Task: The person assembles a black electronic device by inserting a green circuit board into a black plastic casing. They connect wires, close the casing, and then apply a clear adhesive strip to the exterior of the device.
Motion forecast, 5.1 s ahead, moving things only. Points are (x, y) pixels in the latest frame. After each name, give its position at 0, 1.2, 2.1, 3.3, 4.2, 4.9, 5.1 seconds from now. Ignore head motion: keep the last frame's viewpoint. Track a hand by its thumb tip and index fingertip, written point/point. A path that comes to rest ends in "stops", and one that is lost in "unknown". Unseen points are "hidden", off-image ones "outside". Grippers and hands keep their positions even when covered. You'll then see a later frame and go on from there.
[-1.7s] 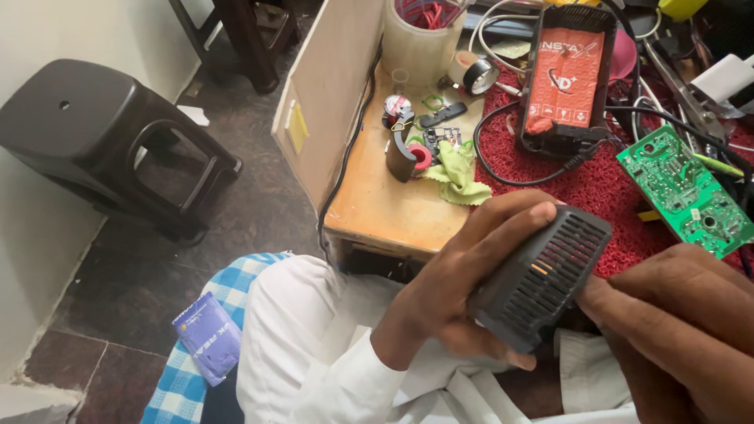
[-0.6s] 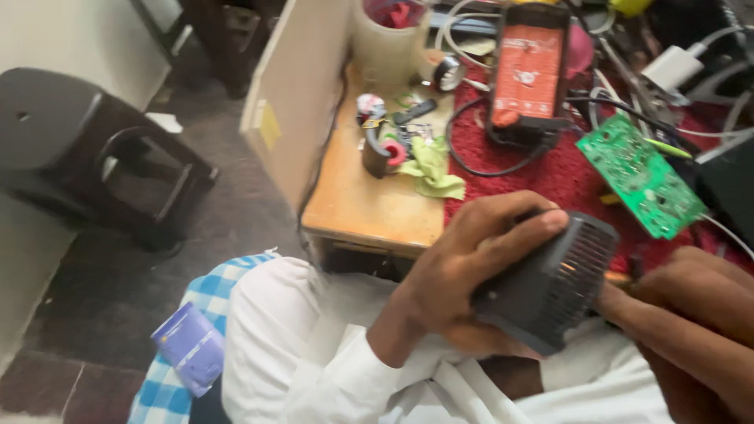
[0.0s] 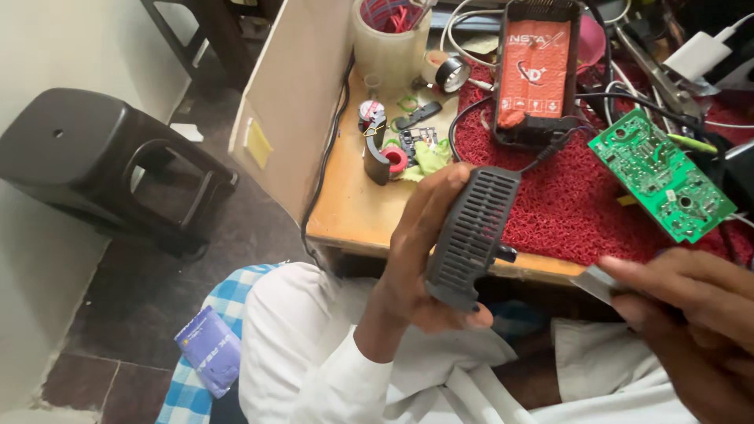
black vented casing half: (474, 238) (505, 260) (506, 252) (488, 246) (502, 270) stops
small flat metal blade: (597, 284) (560, 271) (551, 266) (531, 267) (552, 284) (542, 287) hidden
left hand: (492, 322)/(452, 181) (520, 338)/(479, 205) (521, 341)/(481, 198) (514, 341)/(461, 193) (524, 366)/(478, 212) (491, 399)/(480, 214) (482, 396)/(478, 213)
right hand: (622, 308)/(610, 262) (585, 288)/(567, 247) (570, 275)/(555, 240) (545, 284)/(547, 247) (562, 303)/(578, 264) (557, 303)/(548, 266) (547, 293)/(546, 263)

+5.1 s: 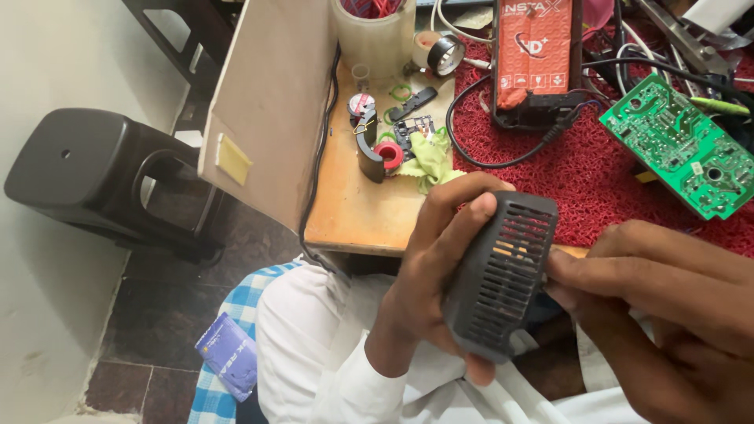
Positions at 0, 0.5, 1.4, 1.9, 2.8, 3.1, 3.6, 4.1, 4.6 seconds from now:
black vented casing half: (503, 274) (503, 273) (490, 260) (505, 304) (532, 324) (531, 329) (521, 328) (511, 318) (515, 326)
small flat metal blade: hidden hidden (532, 174) (538, 156) stops
small black plastic piece: hidden hidden (533, 268) (554, 269) (586, 272) (592, 268) (606, 274) (614, 315) (620, 309)
left hand: (493, 407)/(474, 211) (503, 395)/(476, 211) (502, 372)/(461, 195) (496, 319)/(505, 291) (483, 241)/(567, 269) (499, 242)/(574, 271) (526, 287)/(565, 250) (552, 352)/(507, 207) (551, 355)/(519, 218)
right hand: (559, 288)/(555, 256) (572, 292)/(541, 262) (539, 215)/(545, 176) (547, 326)/(509, 305) (600, 273)/(605, 246) (617, 252)/(620, 234) (649, 260)/(643, 233) (636, 306)/(642, 280) (655, 332)/(656, 302)

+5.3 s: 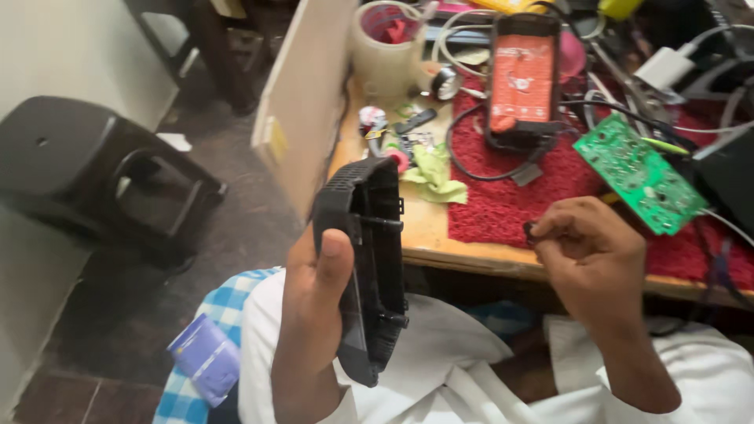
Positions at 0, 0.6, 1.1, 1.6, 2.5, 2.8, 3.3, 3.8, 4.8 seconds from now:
black vented casing half: (363, 269) (340, 292) (357, 264) (380, 285) (477, 276) (501, 272) (510, 260) (599, 238) (643, 248)
green circuit board: (639, 174) (639, 174) (639, 174) (639, 174) (639, 174) (646, 171) (646, 166) (730, 166) (695, 202)
small black plastic piece: (531, 232) hidden hidden hidden (390, 212) stops
black power cord: (651, 268) (651, 268) (651, 268) (651, 268) (651, 268) (651, 268) (654, 260) (694, 303) (670, 335)
left hand: (328, 238)/(371, 201) (250, 249)/(332, 215) (272, 217)/(359, 180) (305, 233)/(378, 205) (406, 208)/(484, 211) (431, 222)/(497, 211) (450, 219)/(507, 210) (552, 177)/(575, 157) (566, 182)/(647, 163)
right hand: (534, 232)/(537, 226) (457, 241)/(438, 224) (509, 367)/(506, 365) (470, 413)/(481, 409) (589, 335)/(604, 306) (623, 209)/(664, 148) (632, 200)/(679, 166) (706, 155)/(723, 146) (689, 214)/(723, 187)

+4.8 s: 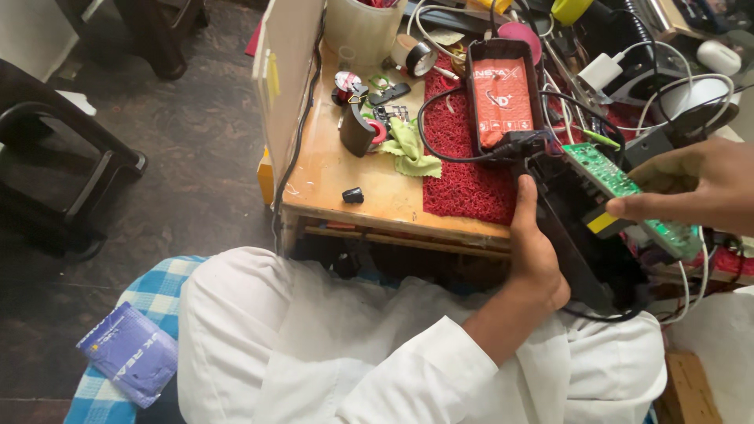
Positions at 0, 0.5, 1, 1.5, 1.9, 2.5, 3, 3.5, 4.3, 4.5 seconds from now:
black vented casing half: (583, 241) (583, 254) (583, 254) (597, 280) (587, 288) (575, 291) (579, 292) (573, 295) (557, 292) (560, 291)
green circuit board: (630, 200) (622, 216) (629, 225) (632, 249) (616, 263) (603, 257) (609, 263) (606, 270) (608, 285) (614, 286)
black power cord: (607, 318) (590, 332) (587, 334) (605, 354) hidden hidden hidden hidden hidden hidden
left hand: (522, 177)/(589, 166) (516, 190)/(581, 180) (527, 193)/(588, 187) (530, 212)/(603, 212) (522, 233)/(584, 223) (517, 237)/(590, 239) (515, 232)/(581, 233) (520, 237)/(584, 244) (491, 250)/(555, 235) (493, 250)/(552, 234)
right hand: (615, 213)/(637, 192) (602, 246)/(631, 209) (610, 247)/(639, 219) (609, 270)/(638, 241) (602, 302)/(644, 258) (592, 315)/(619, 270) (594, 316)/(618, 278) (584, 322)/(611, 279) (575, 383)/(626, 332) (573, 383)/(621, 332)

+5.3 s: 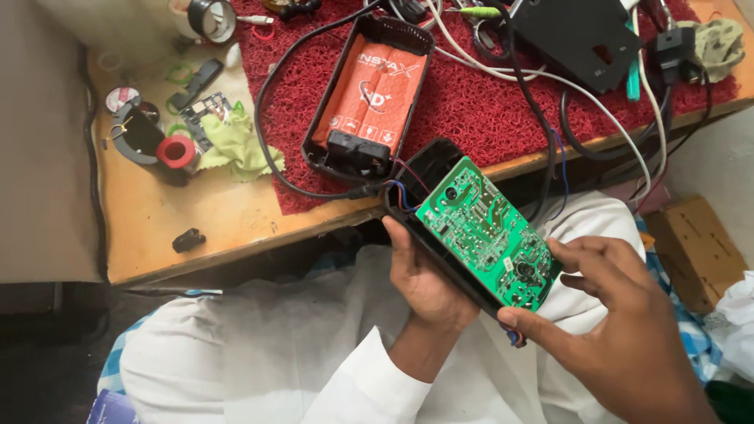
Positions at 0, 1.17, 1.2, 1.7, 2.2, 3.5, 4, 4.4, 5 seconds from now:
black vented casing half: (465, 233) (464, 255) (465, 255) (472, 255) (494, 154) (387, 108) (390, 104) (395, 97) (398, 95)
green circuit board: (487, 237) (492, 247) (492, 248) (503, 245) (514, 132) (399, 90) (393, 81) (400, 79) (401, 78)
black casing half with orange insert: (370, 99) (370, 99) (370, 99) (370, 99) (370, 99) (230, 29) (220, 29) stops
black power cord: hidden hidden hidden hidden hidden (496, 162) (522, 163) (542, 149) (532, 136)
left hand: (383, 223)/(434, 177) (455, 268)/(461, 183) (454, 269)/(460, 183) (429, 253)/(466, 192) (394, 239)/(426, 220) (279, 163)/(187, 12) (358, 147)/outside (377, 151)/outside (378, 153)/outside
right hand: (509, 320)/(550, 247) (508, 310)/(532, 239) (507, 311)/(532, 239) (486, 323)/(538, 209) (529, 207)/(520, 98) (489, 97)/(470, 35) (494, 124)/(494, 113) (499, 89)/(493, 96) (486, 67)/(481, 80)

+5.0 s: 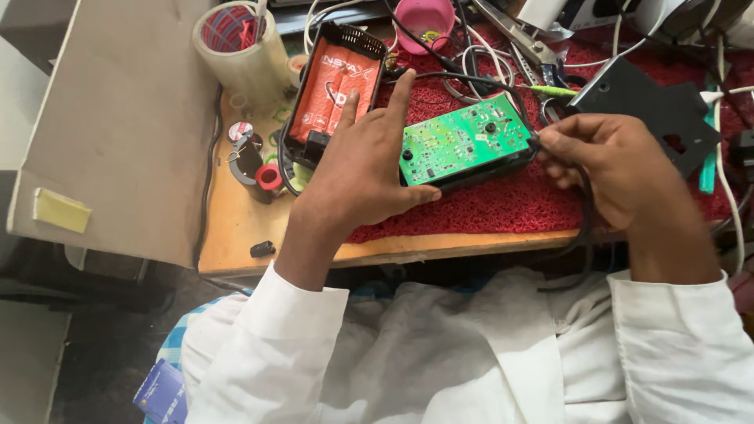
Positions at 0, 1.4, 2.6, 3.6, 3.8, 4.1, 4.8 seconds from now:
black vented casing half: (459, 153) (462, 162) (470, 163) (473, 165) (472, 164) (476, 158) (505, 144)
green circuit board: (464, 140) (467, 146) (477, 147) (478, 147) (478, 146) (481, 142) (518, 129)
black power cord: (586, 203) (577, 223) (536, 212) stops
left hand: (436, 197)/(401, 66) (428, 200)/(408, 98) (417, 188)/(402, 120) (415, 192)/(405, 126) (411, 192)/(399, 139) (416, 187)/(405, 117) (320, 269)/(300, 237)
right hand: (547, 136)/(541, 146) (552, 170)/(549, 158) (515, 178)/(499, 115) (508, 180)/(497, 113) (505, 180)/(494, 112) (507, 178)/(498, 113) (562, 154)/(593, 90)

